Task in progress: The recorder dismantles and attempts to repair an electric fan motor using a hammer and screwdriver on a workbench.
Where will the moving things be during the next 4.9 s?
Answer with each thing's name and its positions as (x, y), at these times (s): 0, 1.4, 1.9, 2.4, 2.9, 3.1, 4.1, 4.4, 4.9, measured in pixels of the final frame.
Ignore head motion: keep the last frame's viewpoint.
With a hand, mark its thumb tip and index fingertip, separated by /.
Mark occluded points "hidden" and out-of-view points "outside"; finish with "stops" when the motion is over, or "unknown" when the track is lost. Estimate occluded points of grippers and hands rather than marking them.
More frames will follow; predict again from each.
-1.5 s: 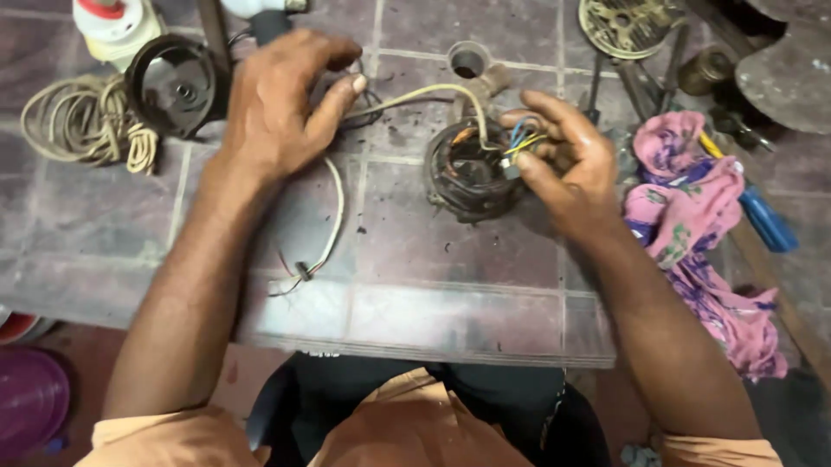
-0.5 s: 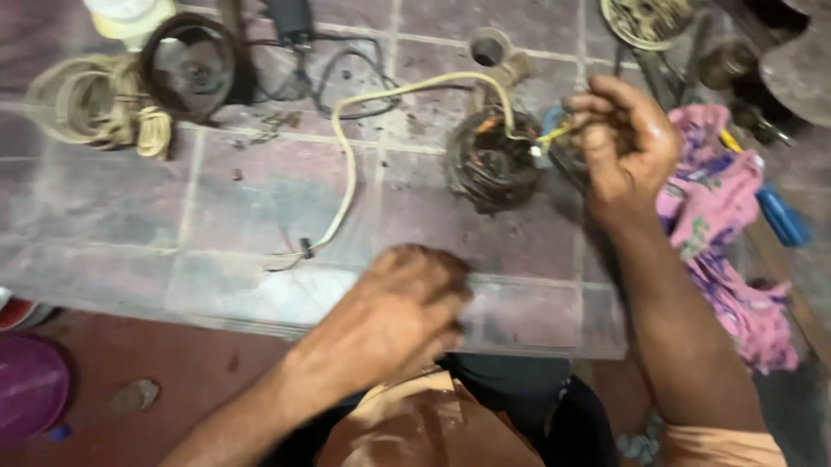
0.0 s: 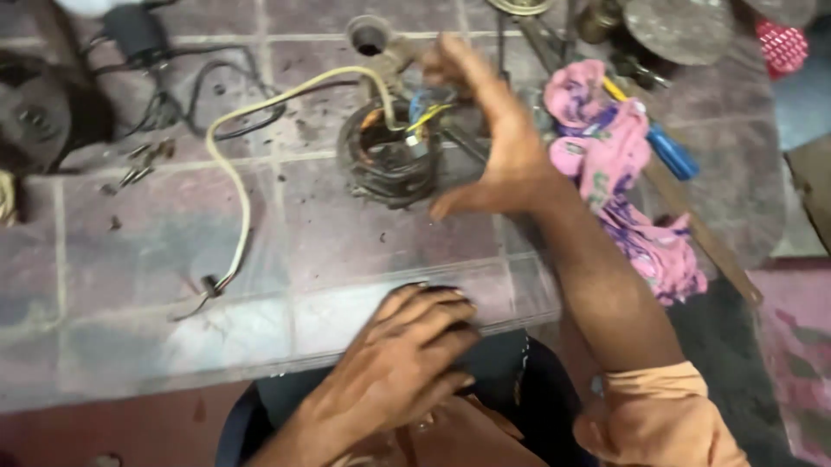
pink patterned cloth: (613, 169) (648, 269) (643, 256) (510, 299) (468, 246) (477, 293) (265, 252) (205, 215) (242, 217)
cream motor power cable: (214, 128) (214, 128) (214, 128) (214, 128) (214, 128) (214, 128) (196, 92) (203, 94) (191, 95)
left hand: (465, 387)/(472, 337) (588, 347)/(548, 224) (564, 333)/(599, 261) (292, 295)/(282, 244) (268, 300)/(263, 255) (285, 304)/(271, 278) (192, 289)/(167, 290) (222, 285)/(193, 281) (198, 273)/(186, 264)
right hand: (432, 198)/(466, 52) (732, 285)/(713, 246) (646, 276)/(676, 216) (516, 341)/(498, 316) (451, 295)/(482, 244) (484, 323)/(484, 287) (285, 310)/(246, 296) (258, 283)/(220, 265) (278, 255)/(231, 230)

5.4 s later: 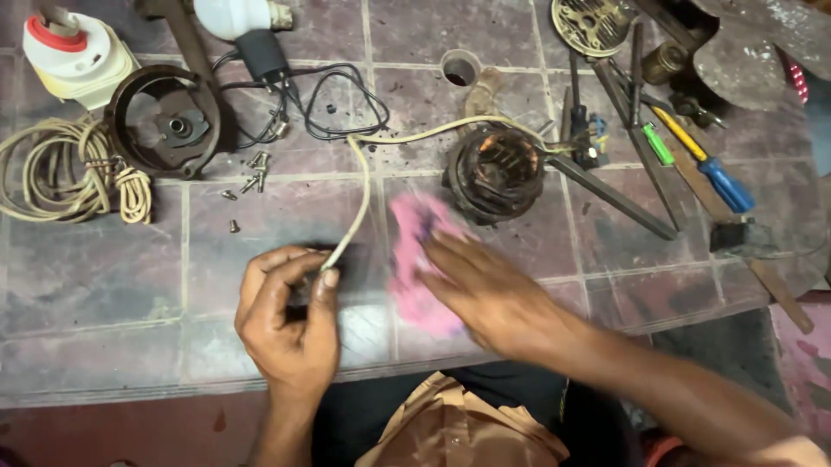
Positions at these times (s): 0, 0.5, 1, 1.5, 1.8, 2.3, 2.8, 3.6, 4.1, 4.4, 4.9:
fan motor with copper windings: (495, 174) (495, 174) (509, 177) (452, 169) (353, 178) (331, 153) (344, 153) (294, 149) (279, 154) (268, 161) (252, 157)
pink patterned cloth: (423, 263) (392, 274) (566, 250) (583, 265) (537, 231) (428, 103) (540, 117) (326, 6) (460, 301) (392, 174) (334, 4)
cream motor power cable: (353, 139) (327, 128) (146, 224) stops
left hand: (330, 271)/(320, 258) (290, 263)/(282, 259) (536, 243)/(481, 116) (509, 220)/(447, 119) (401, 258)/(341, 154) (352, 221)/(317, 152) (357, 220)/(337, 158) (307, 207)/(290, 148) (282, 221)/(289, 147) (284, 230)/(252, 159) (257, 213)/(245, 155)
right hand: (462, 303)/(420, 265) (420, 312)/(408, 289) (576, 279)/(593, 238) (599, 294)/(614, 249) (562, 279)/(550, 227) (451, 123)/(444, 85) (565, 148)/(558, 108) (365, 36)/(334, 2) (495, 342)/(467, 315) (409, 245)/(382, 221) (363, 7)/outside

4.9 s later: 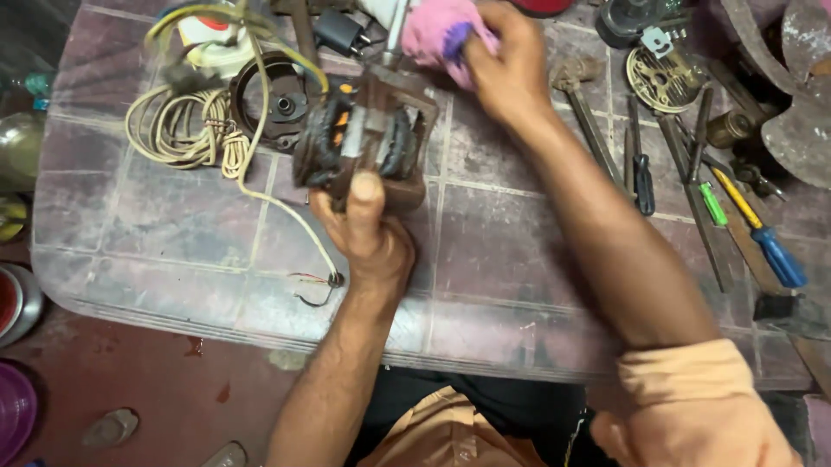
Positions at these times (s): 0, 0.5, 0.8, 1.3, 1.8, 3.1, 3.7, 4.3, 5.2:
fan motor with copper windings: (367, 137) (331, 144) (339, 138) (392, 145) (421, 150) (534, 192) stops
pink patterned cloth: (444, 36) (409, 147) (450, 46) (479, 191) (445, 8) (809, 194) (790, 183) (714, 226) (609, 171)
left hand: (365, 182)/(355, 136) (333, 198)/(314, 122) (334, 188)/(336, 144) (383, 185)/(377, 155) (436, 188)/(397, 115) (486, 119)/(493, 125) (546, 148)/(527, 122) (550, 170)/(525, 143) (521, 150)/(504, 127)
right hand: (468, 43)/(456, 24) (407, 234)/(390, 215) (471, 74)/(461, 58) (505, 227)/(479, 199) (469, 18)/outside (768, 178)/(769, 152) (770, 205)/(782, 190) (686, 267)/(677, 231) (598, 195)/(594, 182)

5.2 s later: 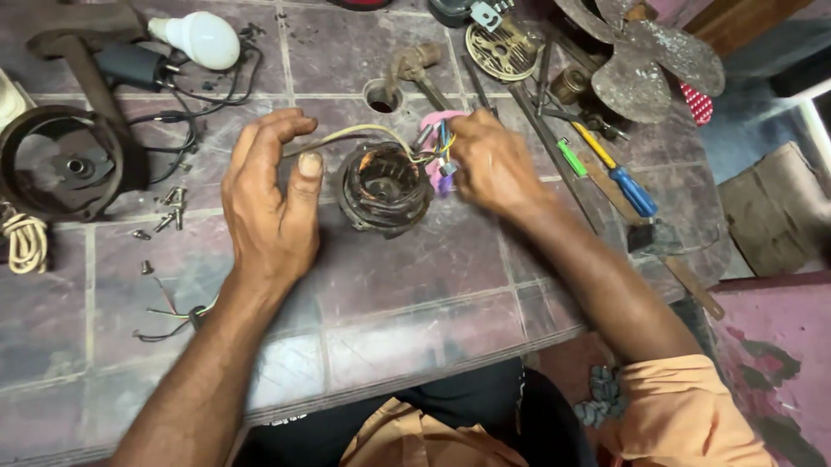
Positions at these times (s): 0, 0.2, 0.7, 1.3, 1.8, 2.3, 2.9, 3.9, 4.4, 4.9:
pink patterned cloth: (439, 145) (445, 125) (446, 112) (606, 190) (606, 190) (606, 190) (606, 190) (465, 140) (393, 113) (436, 26)
metal-handled claw hammer: (428, 91) (428, 91) (428, 91) (428, 91) (449, 92) (478, 148) (521, 230) (507, 246) stops
left hand: (316, 155)/(307, 130) (314, 156)/(304, 130) (324, 152)/(312, 124) (323, 166)/(315, 131) (300, 158)/(298, 125) (308, 161)/(305, 124) (328, 171)/(320, 127) (309, 170)/(311, 131) (154, 135)/(293, 116) (148, 135)/(277, 109)
right hand: (458, 166)/(450, 154) (465, 132)/(451, 118) (470, 158)/(441, 131) (618, 196)/(650, 147) (459, 102)/(471, 96) outside (519, 237)/(526, 220) (486, 154)/(466, 140) (435, 134)/(423, 109) (480, 40)/(491, 24)

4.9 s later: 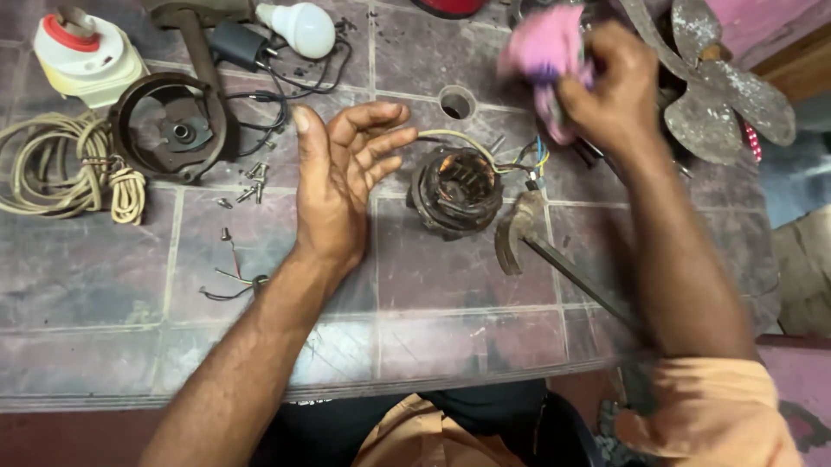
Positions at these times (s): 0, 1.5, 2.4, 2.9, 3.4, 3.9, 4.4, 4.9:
fan motor with copper windings: (458, 192) (464, 196) (436, 172) (454, 187) (463, 192) (462, 193) (449, 189) (440, 187)
pink patterned cloth: (548, 58) (669, 222) stops
metal-handled claw hammer: (565, 266) (603, 251) (633, 241) (629, 242) (646, 249) (681, 241) (768, 214) (774, 217)
left hand: (290, 118)/(391, 111) (477, 253)/(457, 143) (467, 199)/(441, 128) (480, 217)/(464, 148) (487, 219)/(469, 152) (485, 221)/(469, 158) (474, 210)/(456, 153) (468, 203)/(451, 149)
right hand: (572, 74)/(585, 62) (621, 288)/(620, 264) (656, 278)/(660, 248) (661, 290)/(652, 260) (681, 293)/(664, 262) (708, 288)/(712, 264) (756, 311)/(747, 293) (717, 300)/(719, 277)

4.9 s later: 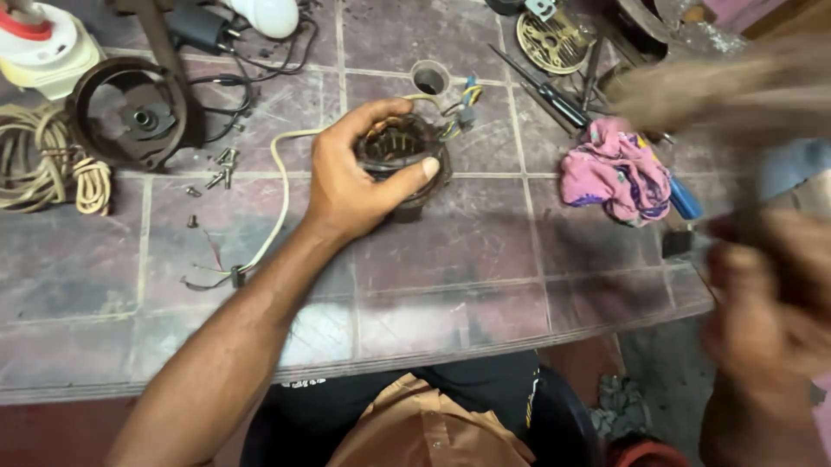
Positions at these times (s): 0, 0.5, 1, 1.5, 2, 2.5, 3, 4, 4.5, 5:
fan motor with copper windings: (401, 156) (407, 159) (411, 155) (423, 157) (414, 166) (418, 164) (420, 158) (410, 165) (413, 170) (417, 159)
metal-handled claw hammer: (743, 162) (768, 76) (610, 202) (583, 208) (581, 208) (553, 191) (797, 46) (585, 159) (515, 151) (578, 197)
left hand: (429, 170)/(409, 115) (438, 176)/(417, 117) (443, 171)/(413, 116) (469, 202)/(406, 121) (421, 210)/(420, 108) (444, 189)/(415, 125) (447, 186)/(422, 118) (429, 179)/(407, 112) (412, 172)/(415, 114) (417, 160)/(413, 106)
right hand: (692, 257)/(693, 233) (702, 247)/(709, 218) (627, 252)/(638, 221) (608, 253)/(617, 227) (603, 246)/(614, 221) (583, 230)/(581, 204) (687, 222)/(709, 204) (608, 192)/(620, 168) (543, 173)/(537, 156) (478, 171)/(474, 149)

